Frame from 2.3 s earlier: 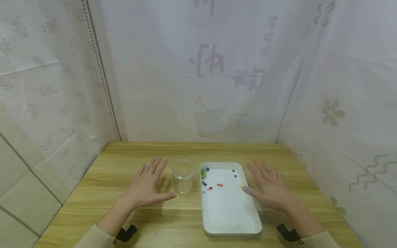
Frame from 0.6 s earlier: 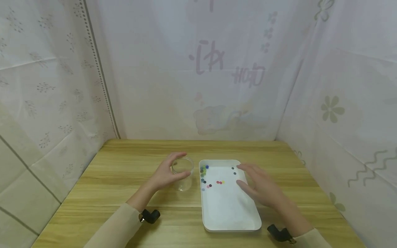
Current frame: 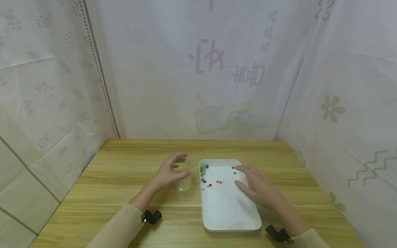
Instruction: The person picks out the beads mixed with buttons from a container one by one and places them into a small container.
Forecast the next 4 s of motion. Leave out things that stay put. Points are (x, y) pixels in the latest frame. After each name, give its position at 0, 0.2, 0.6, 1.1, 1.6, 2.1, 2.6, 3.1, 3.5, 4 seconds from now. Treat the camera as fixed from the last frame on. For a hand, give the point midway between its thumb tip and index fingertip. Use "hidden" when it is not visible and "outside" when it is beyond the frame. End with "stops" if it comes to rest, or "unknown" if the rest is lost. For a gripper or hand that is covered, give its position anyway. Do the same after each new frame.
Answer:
right hand: (243, 176) (242, 175) (241, 170) (240, 165) (230, 163) (222, 162) (216, 170) (212, 176) (209, 178) (210, 180)

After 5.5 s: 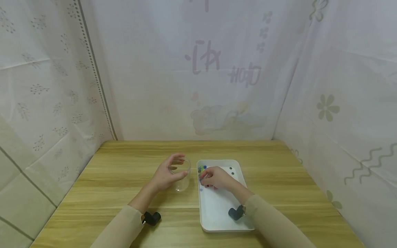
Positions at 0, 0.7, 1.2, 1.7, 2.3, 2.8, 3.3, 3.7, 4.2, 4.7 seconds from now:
blue translucent bead: (200, 180) (205, 174) (209, 168) (210, 163) (206, 159) (202, 156) (194, 154) (188, 155) (183, 156) (180, 159)
right hand: (207, 182) (212, 176) (216, 170) (218, 166) (213, 161) (208, 158) (200, 157) (194, 157) (189, 158) (188, 161)

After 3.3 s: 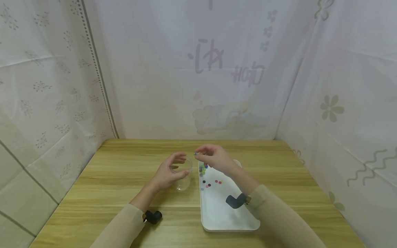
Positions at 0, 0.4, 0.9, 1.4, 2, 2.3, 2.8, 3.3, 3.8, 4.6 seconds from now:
blue translucent bead: (196, 154) (190, 154) (184, 155) (182, 158) (183, 169) hidden hidden hidden hidden hidden
right hand: (202, 156) (196, 156) (191, 157) (189, 160) (189, 160) (193, 158) (206, 158) (213, 161) (215, 164) (214, 168)

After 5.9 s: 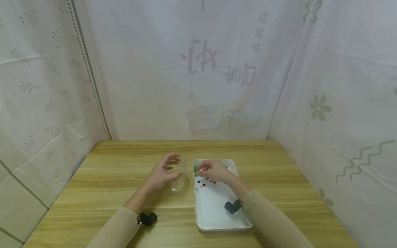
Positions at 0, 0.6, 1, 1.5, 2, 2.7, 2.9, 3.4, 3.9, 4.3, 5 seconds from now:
pale gray translucent bead: (196, 175) (196, 175) (195, 175) (195, 176) (195, 174) (199, 164) (200, 162) (202, 159) (201, 156) (200, 155) (194, 153)
right hand: (204, 173) (203, 177) (203, 178) (203, 179) (203, 177) (206, 167) (208, 164) (209, 162) (209, 158) (207, 156) (201, 153)

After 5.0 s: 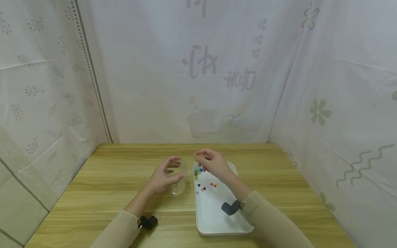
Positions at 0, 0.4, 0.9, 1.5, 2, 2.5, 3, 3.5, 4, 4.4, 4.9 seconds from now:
pale gray translucent bead: (195, 156) (191, 155) (185, 154) (180, 156) (176, 160) (175, 161) (178, 175) (181, 191) stops
right hand: (201, 157) (198, 156) (193, 156) (187, 157) (184, 161) (184, 162) (185, 163) (194, 160) (201, 161) (203, 162) (206, 163)

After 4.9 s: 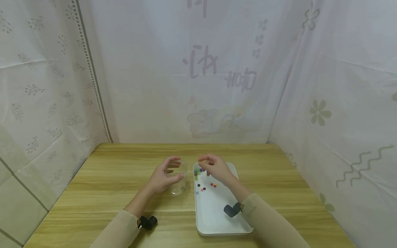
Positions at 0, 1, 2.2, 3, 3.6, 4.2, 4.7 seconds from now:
yellow-green translucent bead: (196, 178) (196, 178) (196, 178) (196, 179) (196, 178) (196, 174) (197, 170)
right hand: (206, 163) (203, 173) (203, 181) (203, 181) (203, 180) (203, 175) (204, 172)

